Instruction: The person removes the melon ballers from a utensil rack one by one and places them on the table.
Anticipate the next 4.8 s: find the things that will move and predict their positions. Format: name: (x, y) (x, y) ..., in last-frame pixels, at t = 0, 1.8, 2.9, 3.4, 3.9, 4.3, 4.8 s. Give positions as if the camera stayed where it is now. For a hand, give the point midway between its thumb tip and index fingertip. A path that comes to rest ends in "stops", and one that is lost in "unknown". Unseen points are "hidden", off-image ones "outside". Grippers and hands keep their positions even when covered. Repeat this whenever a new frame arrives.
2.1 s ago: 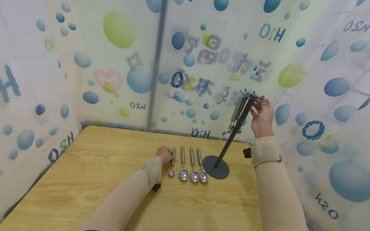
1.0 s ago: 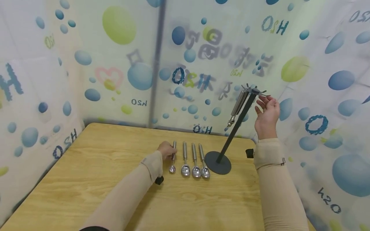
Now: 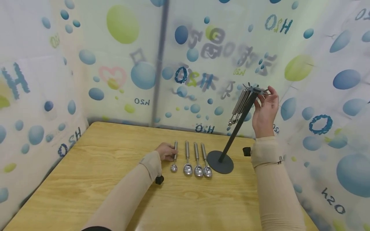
small steel melon baller: (175, 157) (174, 155) (180, 161) (186, 166) stops
left hand: (174, 150) (175, 151) (173, 151) (178, 137) (191, 134) (202, 131) (213, 124)
right hand: (269, 89) (264, 88) (264, 89) (263, 87) (262, 88) stops

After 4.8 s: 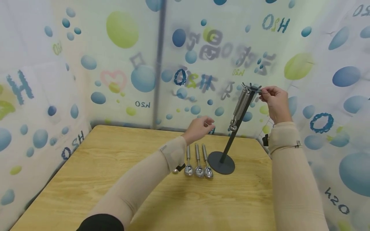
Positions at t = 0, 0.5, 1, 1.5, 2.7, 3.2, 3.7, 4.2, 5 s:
small steel melon baller: (238, 112) (238, 112) (238, 112) (238, 112) (241, 113) (238, 114) (237, 114) (234, 115) (223, 117)
left hand: (212, 124) (223, 116) (230, 110) (235, 109) (243, 107) (241, 106) (240, 105) (237, 106) (225, 108)

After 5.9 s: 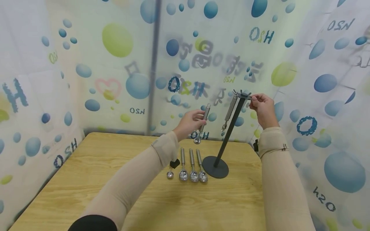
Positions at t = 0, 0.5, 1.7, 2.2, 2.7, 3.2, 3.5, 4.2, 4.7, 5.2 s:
small steel melon baller: (203, 124) (193, 126) (170, 138) (165, 144) (162, 154) (160, 160) (160, 161) (160, 163) (161, 168) (161, 168)
left hand: (204, 116) (195, 118) (171, 129) (165, 136) (161, 147) (160, 155) (160, 157) (159, 156) (178, 137) (206, 124)

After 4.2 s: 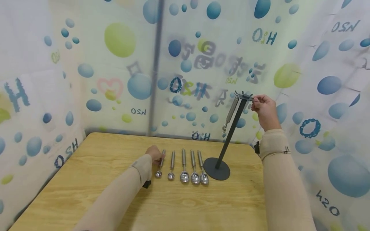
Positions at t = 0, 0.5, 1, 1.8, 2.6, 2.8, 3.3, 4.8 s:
small steel melon baller: hidden (231, 116) (231, 116) (233, 116) (232, 118) (230, 119) (228, 118) (201, 126)
left hand: (160, 157) (179, 138) (207, 125) (231, 117) (233, 114) (233, 114) (231, 111) (202, 118)

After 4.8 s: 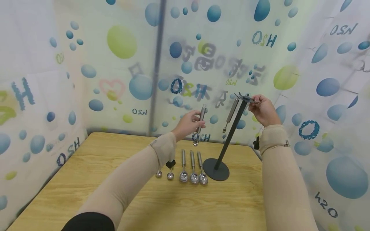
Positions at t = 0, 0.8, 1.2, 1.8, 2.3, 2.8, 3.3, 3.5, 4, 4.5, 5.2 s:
small steel melon baller: (200, 126) (188, 130) (180, 133) (163, 138) (154, 150) (152, 157) (151, 159) (153, 159) (163, 148) stops
left hand: (202, 118) (190, 123) (181, 126) (164, 131) (154, 142) (152, 151) (152, 157) (153, 157) (162, 144) (193, 130) (223, 114)

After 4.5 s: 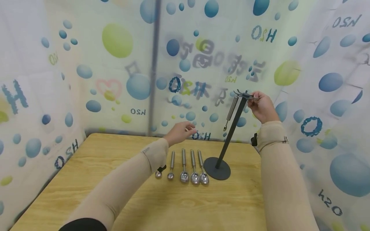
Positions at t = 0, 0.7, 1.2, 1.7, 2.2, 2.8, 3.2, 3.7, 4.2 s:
tiny steel melon baller: (230, 114) (230, 114) (232, 114) (230, 114) (228, 115) (227, 115) (228, 116) (225, 116) (217, 117)
left hand: (193, 129) (223, 113) (230, 109) (232, 109) (230, 109) (229, 110) (230, 110) (227, 108) (219, 110)
right hand: (253, 97) (250, 95) (248, 92) (241, 93) (242, 92) (250, 92) (249, 94) stops

